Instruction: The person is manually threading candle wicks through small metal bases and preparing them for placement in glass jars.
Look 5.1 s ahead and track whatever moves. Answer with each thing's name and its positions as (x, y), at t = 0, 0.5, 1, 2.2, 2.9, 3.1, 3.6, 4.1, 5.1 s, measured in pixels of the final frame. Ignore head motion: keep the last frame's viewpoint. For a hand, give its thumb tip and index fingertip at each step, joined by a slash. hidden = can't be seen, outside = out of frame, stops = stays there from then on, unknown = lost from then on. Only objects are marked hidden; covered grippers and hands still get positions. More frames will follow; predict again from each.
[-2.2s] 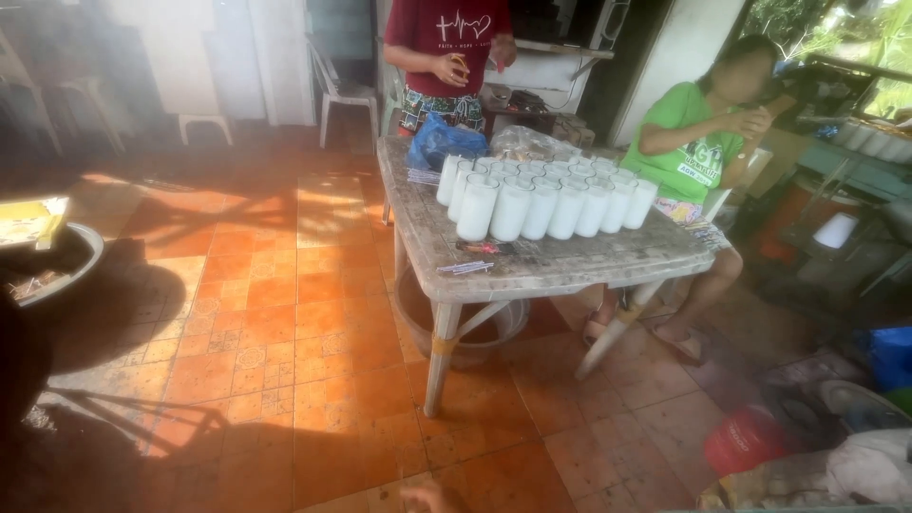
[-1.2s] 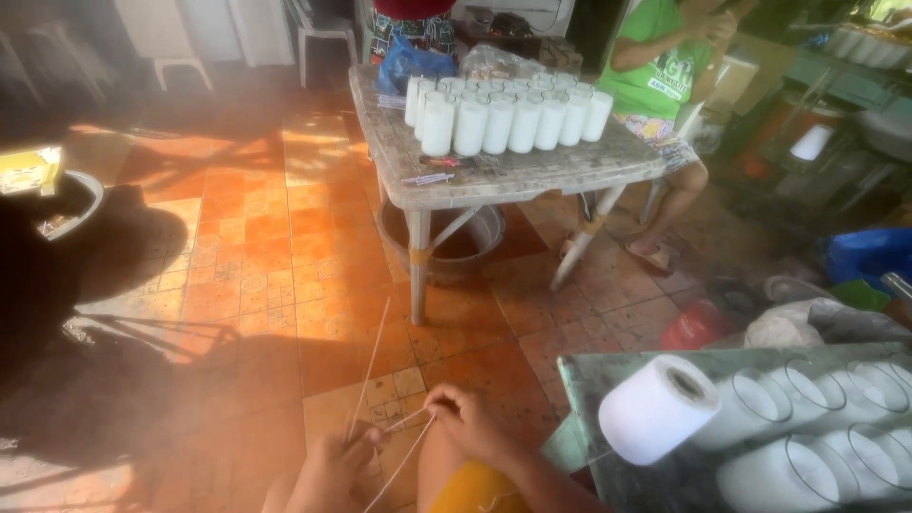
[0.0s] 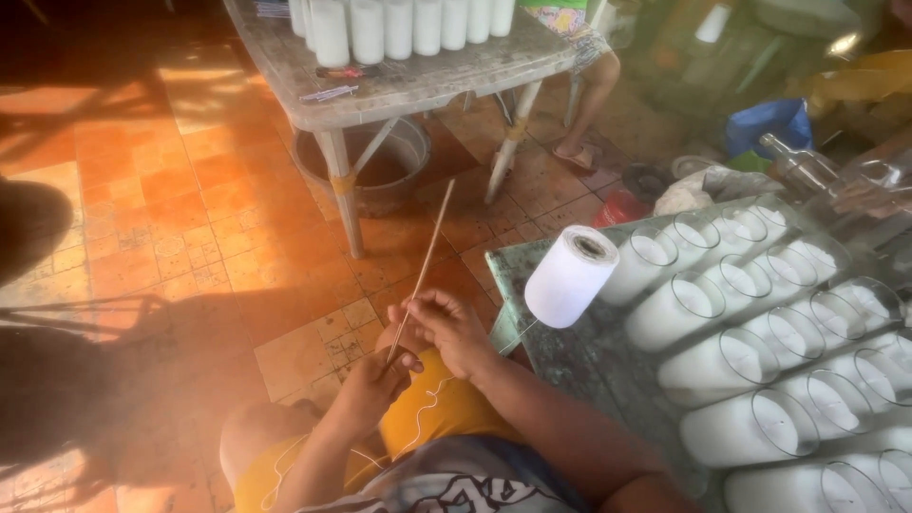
long thin wooden stick: (423, 271) (553, 257) (624, 369) hidden hidden hidden hidden hidden hidden
white wick string: (419, 420) (381, 461) (329, 420) (410, 428) (367, 479) stops
short thin metal wire: hidden hidden hidden hidden (316, 315) (315, 330) (333, 336) (349, 342) (354, 336)
left hand: (410, 355)/(417, 377) (333, 370)/(349, 353) (296, 349)/(301, 351) (316, 324)/(341, 335) (275, 317)/(294, 319) (263, 330)/(282, 340) (361, 346)/(336, 299) (348, 349)/(345, 348) (343, 342)/(341, 337)
right hand: (414, 306)/(407, 309) (580, 307)/(578, 311) (628, 377)/(626, 382) (486, 230)/(460, 216) (342, 319)/(338, 314) (354, 321)/(353, 321) (355, 330)/(358, 330) (356, 327)/(349, 326) (362, 334)/(353, 334)

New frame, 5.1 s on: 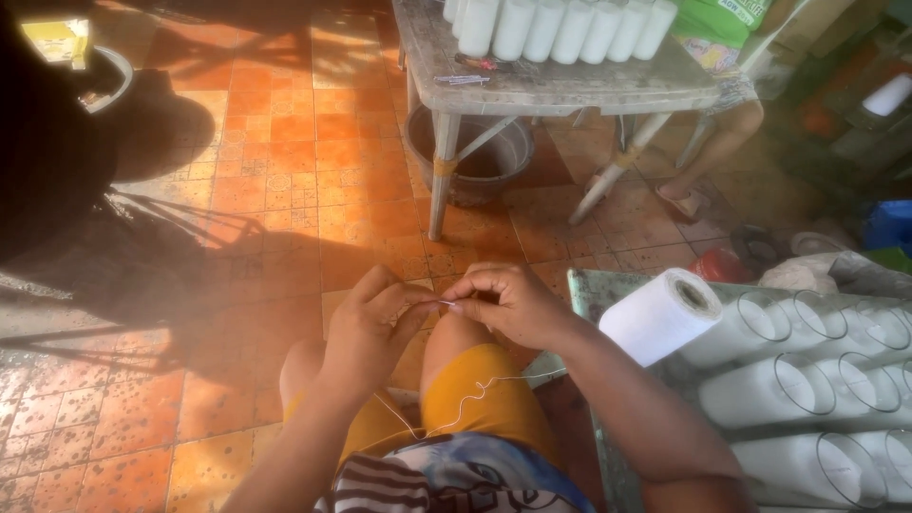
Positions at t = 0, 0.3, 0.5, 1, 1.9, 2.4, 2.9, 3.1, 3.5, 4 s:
short thin metal wire: (445, 302) (460, 283) (464, 280) (466, 276) (456, 292) (453, 296) stops
left hand: (434, 304)/(434, 298) (389, 293)/(384, 290) (382, 292)/(375, 290) (398, 289)/(391, 288) (436, 292)/(443, 289) (435, 299)/(441, 293) (433, 303)/(438, 296) (433, 304)/(438, 299) stops
right hand: (452, 302)/(444, 300) (525, 280)/(519, 282) (545, 278)/(542, 277) (544, 287)/(541, 264) (472, 297)/(458, 293) (470, 299)/(452, 299) (466, 301)/(448, 305) (466, 301)/(448, 307) (462, 291)/(451, 307) (453, 302)/(452, 306)

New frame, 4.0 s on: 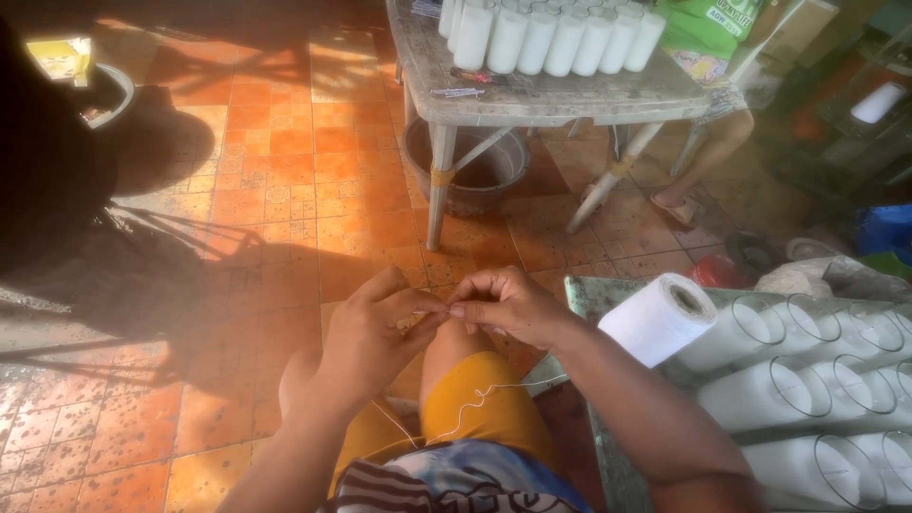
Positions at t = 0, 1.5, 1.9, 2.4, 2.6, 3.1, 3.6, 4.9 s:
short thin metal wire: (449, 311) (441, 307) (432, 306) (442, 290) (441, 285) (443, 287) (445, 279) (445, 267)
left hand: (435, 314)/(440, 311) (424, 320)/(428, 320) (423, 301)/(420, 299) (436, 309)/(440, 309) (435, 314)/(436, 313) (427, 272)/(427, 272) (435, 291)/(434, 284) (433, 295)/(435, 293)
right hand: (450, 310)/(448, 315) (450, 303)/(442, 300) (443, 311)/(440, 318) (453, 287)/(447, 290) (451, 286)/(449, 289) (453, 286)/(451, 294) (452, 280)/(451, 285) (455, 263)/(448, 270)

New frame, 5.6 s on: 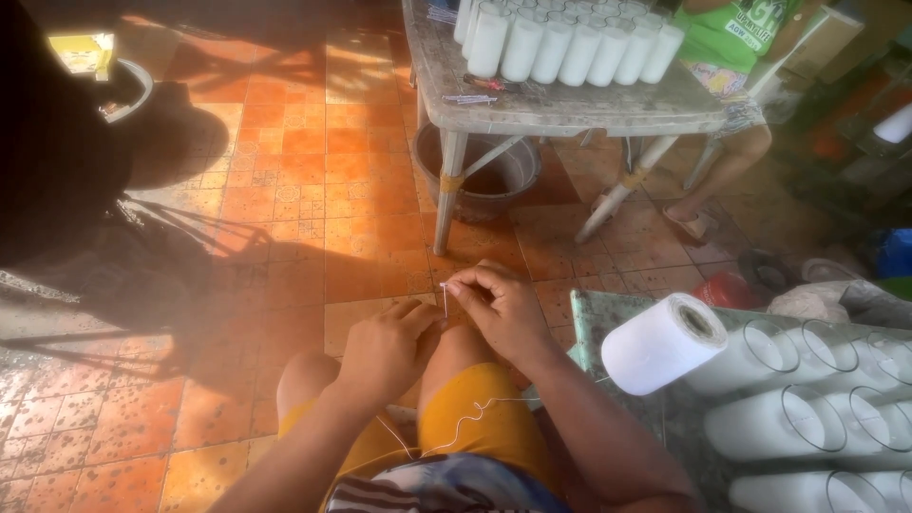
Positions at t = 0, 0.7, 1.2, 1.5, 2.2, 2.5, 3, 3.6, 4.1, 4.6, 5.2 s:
short thin metal wire: (445, 285) (439, 302) (449, 283) (442, 285) (445, 292) (445, 294) (445, 297) (442, 306) (436, 296) (436, 306) (435, 310)
left hand: (435, 323)/(438, 322) (419, 263)/(421, 263) (431, 310)/(436, 309) (442, 323)/(444, 316) (432, 306)/(432, 302) (445, 320)/(444, 312) (432, 296)/(431, 293) (430, 274)/(435, 267) (438, 328)/(442, 317) (421, 284)/(424, 282) (431, 285)/(435, 274)
right hand: (451, 282)/(444, 291) (446, 298)/(441, 305) (457, 281)/(452, 288) (452, 285)/(449, 288) (456, 291)/(450, 294) (456, 295)/(453, 296) (457, 297)/(451, 302) (453, 304)/(451, 307) (455, 294)/(446, 294) (454, 302)/(447, 308) (449, 304)/(448, 315)

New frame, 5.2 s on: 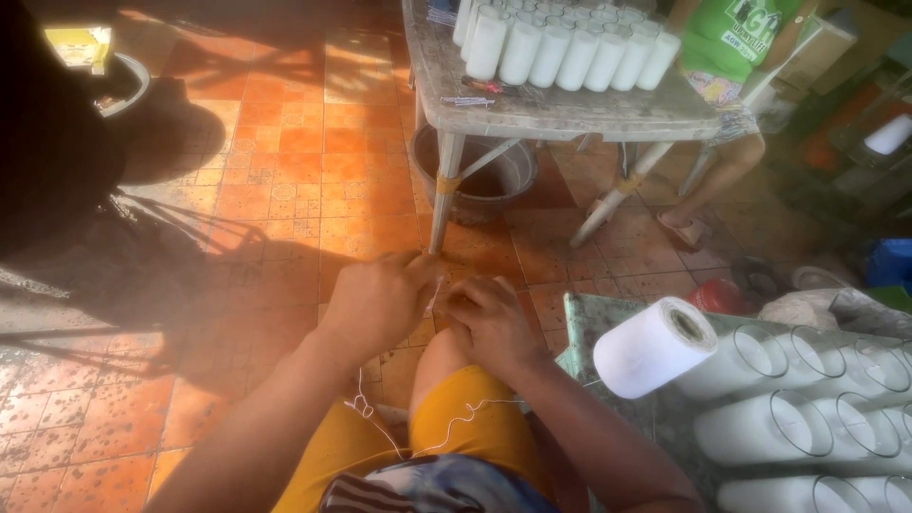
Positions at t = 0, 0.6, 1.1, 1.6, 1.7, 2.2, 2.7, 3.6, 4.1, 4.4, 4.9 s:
left hand: (428, 282)/(432, 272) (442, 325)/(444, 317) (429, 311)/(431, 303) (427, 281)/(431, 275) (421, 276)/(423, 271) (441, 320)/(442, 310) (438, 313)/(438, 304) (441, 327)/(442, 321) (425, 294)/(425, 291) (444, 327)/(445, 321) (432, 312)/(434, 306)
right hand: (446, 302)/(444, 313) (454, 301)/(446, 303) (454, 296)/(445, 298) stops

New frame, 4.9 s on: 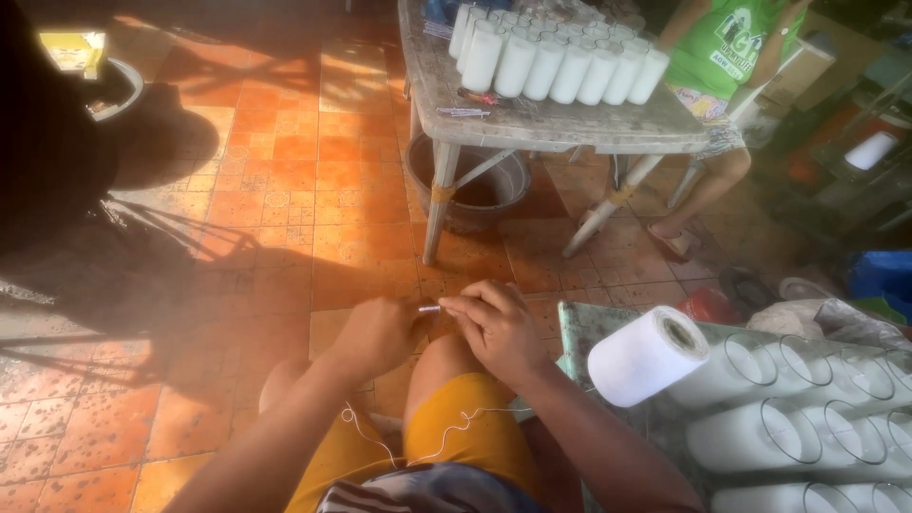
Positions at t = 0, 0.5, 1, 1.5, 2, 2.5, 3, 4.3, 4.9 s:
short thin metal wire: (430, 308) (431, 317) (432, 312) (434, 306) (428, 320) (430, 309) (432, 299) (436, 336) hidden
left hand: (429, 320)/(431, 314) (423, 286)/(431, 277) (449, 334)/(451, 325) (436, 321)/(440, 314) (423, 288)/(429, 280) (442, 326)/(444, 314) (443, 327)/(444, 320) (427, 342)/(446, 333) (425, 329)/(429, 330)
right hand: (451, 304)/(444, 304) (458, 310)/(444, 314) (458, 304)/(452, 306) (461, 303)/(450, 303) (457, 313)/(449, 318) (457, 306)/(448, 303) (459, 298)/(448, 297) (452, 327)/(445, 328) (461, 305)/(445, 308)

